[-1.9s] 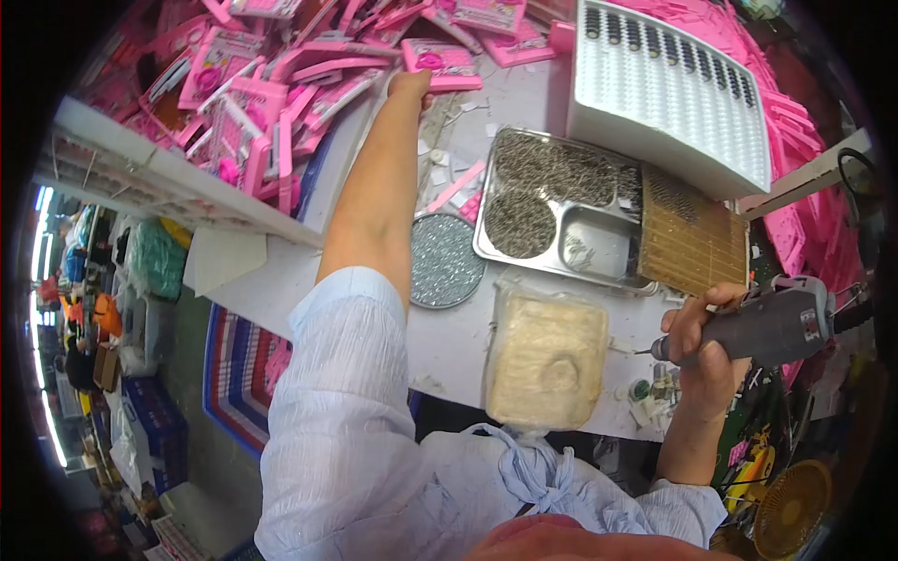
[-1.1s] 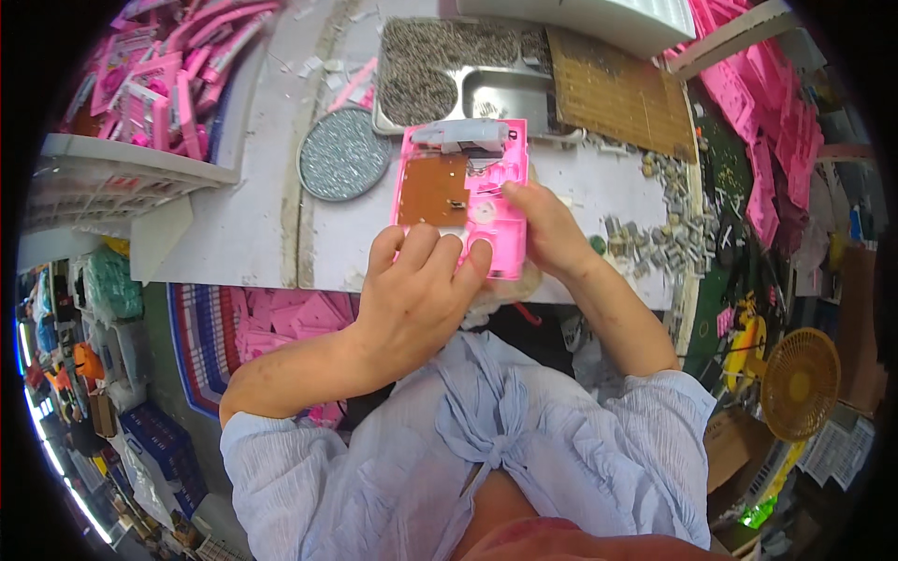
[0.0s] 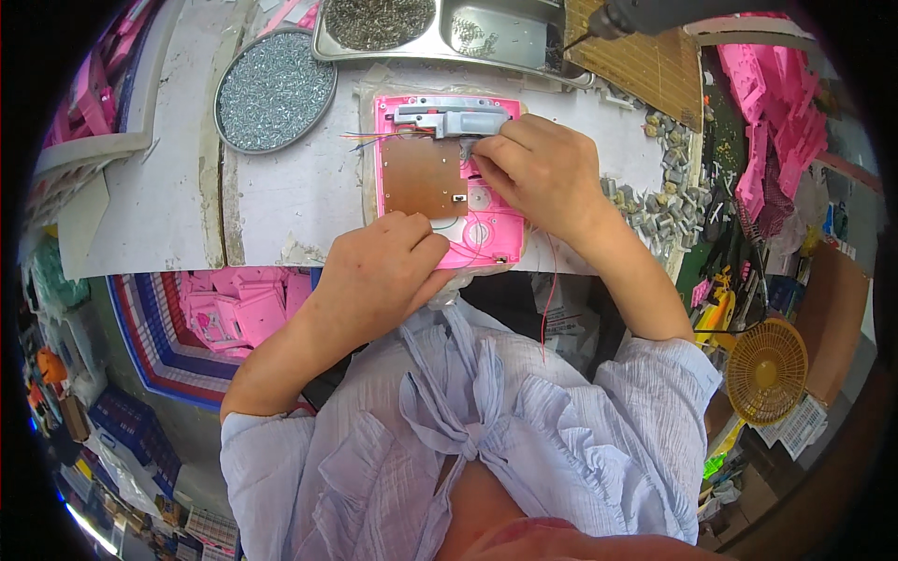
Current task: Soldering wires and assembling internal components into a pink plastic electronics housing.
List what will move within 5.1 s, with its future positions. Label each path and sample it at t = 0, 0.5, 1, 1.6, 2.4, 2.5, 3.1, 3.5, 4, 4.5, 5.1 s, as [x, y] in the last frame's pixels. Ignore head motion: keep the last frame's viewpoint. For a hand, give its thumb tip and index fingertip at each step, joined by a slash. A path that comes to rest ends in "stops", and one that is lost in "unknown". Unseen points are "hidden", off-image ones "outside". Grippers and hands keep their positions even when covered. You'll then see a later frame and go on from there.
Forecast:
left hand: [441, 277]/[435, 252] [436, 283]/[433, 255] [453, 282]/[467, 203] [401, 292]/[408, 275] [386, 312]/[383, 304] [388, 310]/[385, 302] [395, 276]/[393, 264] [395, 284]/[396, 273] [383, 286]/[389, 274] [373, 286]/[377, 273] [386, 280]/[385, 268]
right hand: [483, 162]/[487, 153] [511, 183]/[490, 164] [499, 290]/[496, 245] [442, 275]/[425, 241] [402, 271]/[407, 260] [407, 268]/[407, 257] [563, 172]/[557, 146] unknown

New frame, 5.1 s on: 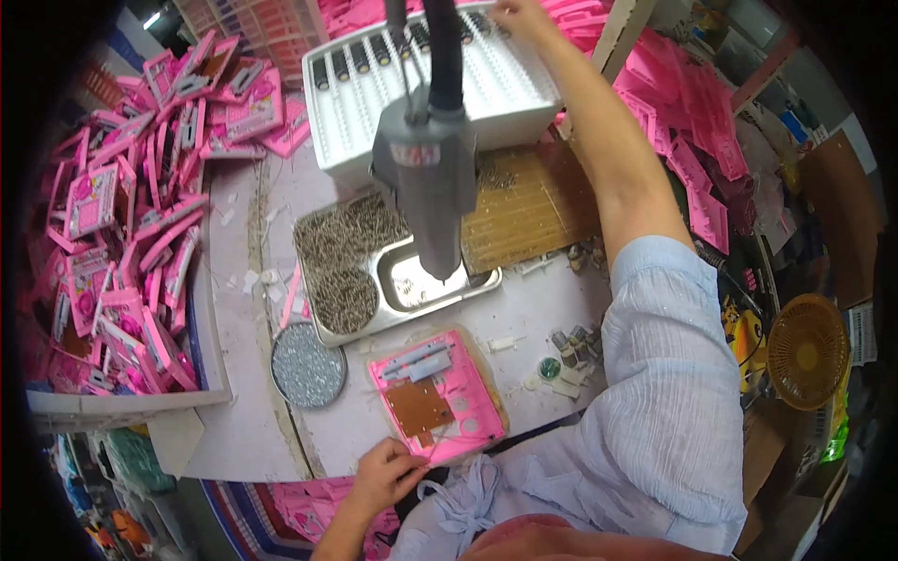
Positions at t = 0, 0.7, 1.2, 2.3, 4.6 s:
small white plastic piece with shaft: [502, 342] [502, 342] [481, 340] [534, 335] [466, 438]
left hand: [422, 475]/[416, 468] [419, 473]/[415, 463] [416, 480]/[414, 467] [425, 278]/[420, 265] [456, 447]/[463, 444]
right hand: [474, 19]/[475, 14] [471, 426]/[462, 418] [498, 343]/[481, 327] [519, 351]/[521, 335] [493, 441]/[463, 428]

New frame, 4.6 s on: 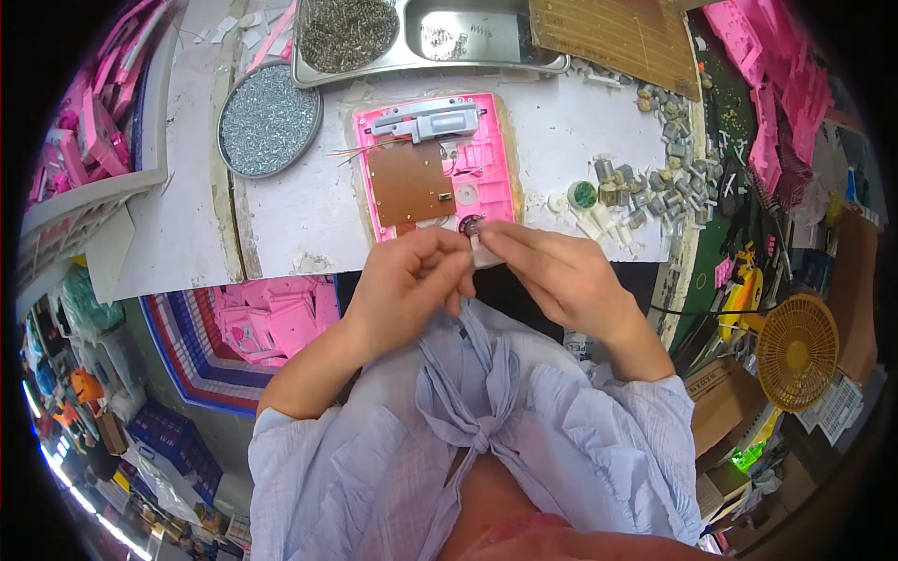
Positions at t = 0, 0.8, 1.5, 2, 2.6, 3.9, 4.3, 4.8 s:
small white plastic piece with shaft: [481, 247] [559, 213] [483, 194] [494, 189] [482, 189] hidden hidden hidden
small grey metal motor: hidden hidden hidden hidden hidden [562, 163] [624, 222] [645, 229]
left hand: [465, 254]/[472, 253] [481, 172]/[467, 167] [435, 190]/[434, 179] [429, 191]/[428, 182] [436, 196]/[439, 185] [549, 193]/[543, 165] [601, 224]/[621, 202] [658, 72]/[655, 64]
right hand: [514, 264]/[492, 229] [562, 236]/[570, 205] [512, 207]/[507, 189] [519, 198]/[511, 178] [506, 202]/[496, 178] [573, 181]/[572, 154] [637, 244]/[642, 234] [665, 250]/[657, 245]

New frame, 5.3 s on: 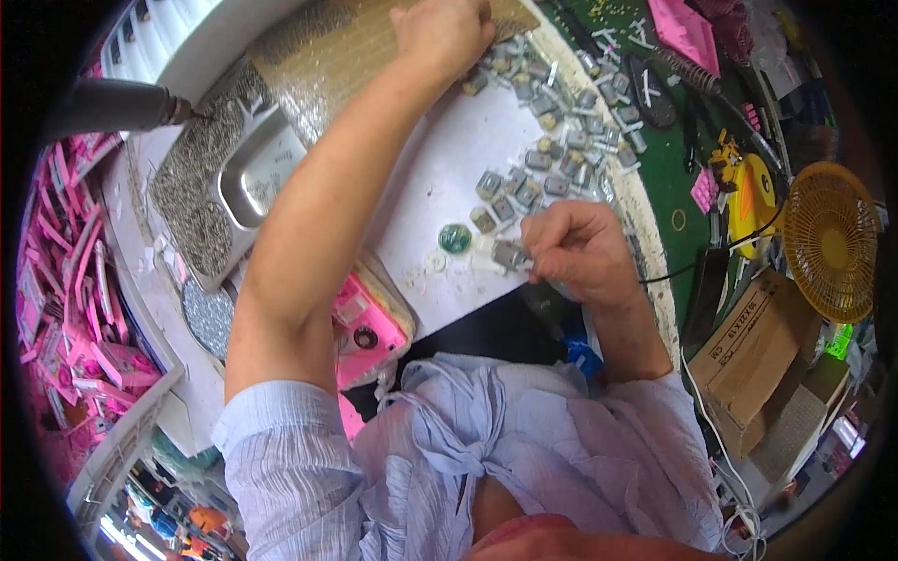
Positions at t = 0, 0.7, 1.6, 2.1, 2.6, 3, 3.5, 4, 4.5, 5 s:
small grey metal motor: [509, 255] [471, 227] [374, 332] [372, 352] [368, 351] [351, 307] [346, 266] [350, 265] hidden hidden
left hand: [485, 24]/[476, 20] [475, 1]/outside [381, 353]/[361, 337] [363, 352]/[346, 351] [361, 355]/[342, 353] [294, 318]/[276, 316] [318, 329]/[308, 334] [324, 331]/[315, 337] [315, 337]/[300, 336] [296, 352]/[277, 350]
right hand: [541, 267]/[543, 259] [487, 240]/[462, 212] [386, 356]/[356, 313] [398, 352]/[361, 349] [393, 356]/[366, 356] [373, 310]/[343, 306] [358, 275]/[341, 255] [361, 271]/[345, 253] [321, 311]/[306, 304] [308, 317]/[289, 314]

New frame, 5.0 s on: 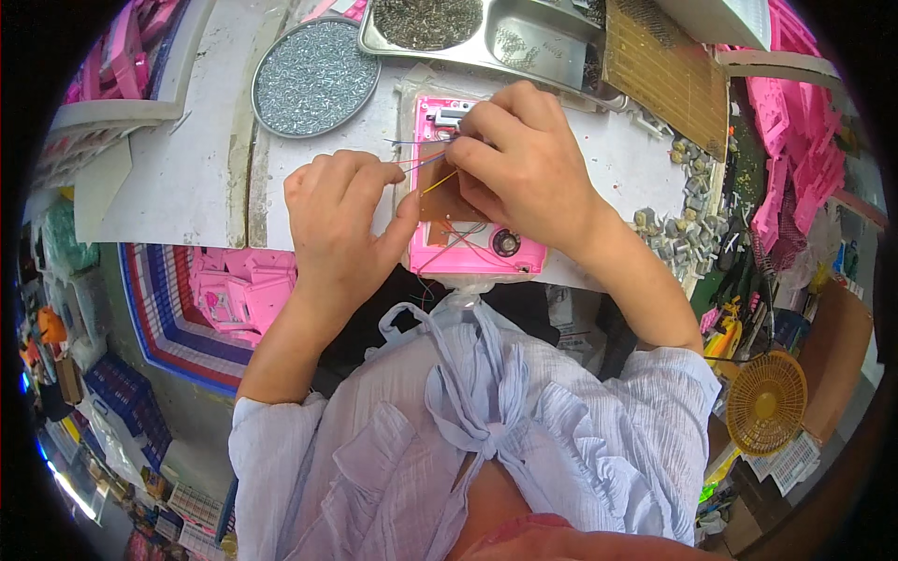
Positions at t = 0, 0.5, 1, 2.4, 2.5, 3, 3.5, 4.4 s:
black soldering iron: hidden hidden hidden [647, 266] [629, 261] [615, 258] [616, 266] [612, 270]
left hand: [407, 196]/[398, 175] [404, 191]/[400, 183] [497, 177]/[511, 153] [516, 177]/[517, 166] [517, 177]/[517, 166] [515, 174]/[518, 163] [516, 175]/[517, 167] [513, 189]/[517, 178]
right hand: [467, 177]/[467, 157] [445, 175]/[447, 167] [518, 186]/[527, 171] [644, 273]/[657, 250] [609, 256]/[628, 234] [589, 252]/[611, 228] [594, 260]/[618, 239] [587, 268]/[608, 246]

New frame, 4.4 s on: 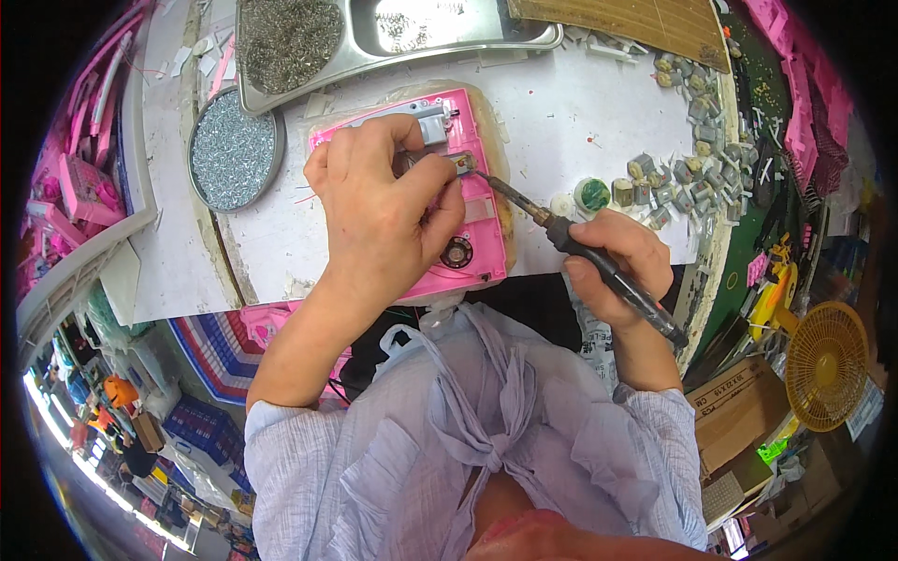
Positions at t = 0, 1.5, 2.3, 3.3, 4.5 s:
black soldering iron: [589, 255] [586, 264] [608, 256] [446, 124] [444, 127]
left hand: [447, 188]/[444, 176] [450, 187]/[446, 176] [391, 198]/[362, 152] [389, 167]/[394, 158] [370, 156]/[381, 154]
right hand: [557, 259]/[578, 226] [551, 259]/[572, 233] [578, 252]/[602, 223] [401, 156]/[390, 69] [402, 149]/[393, 78]

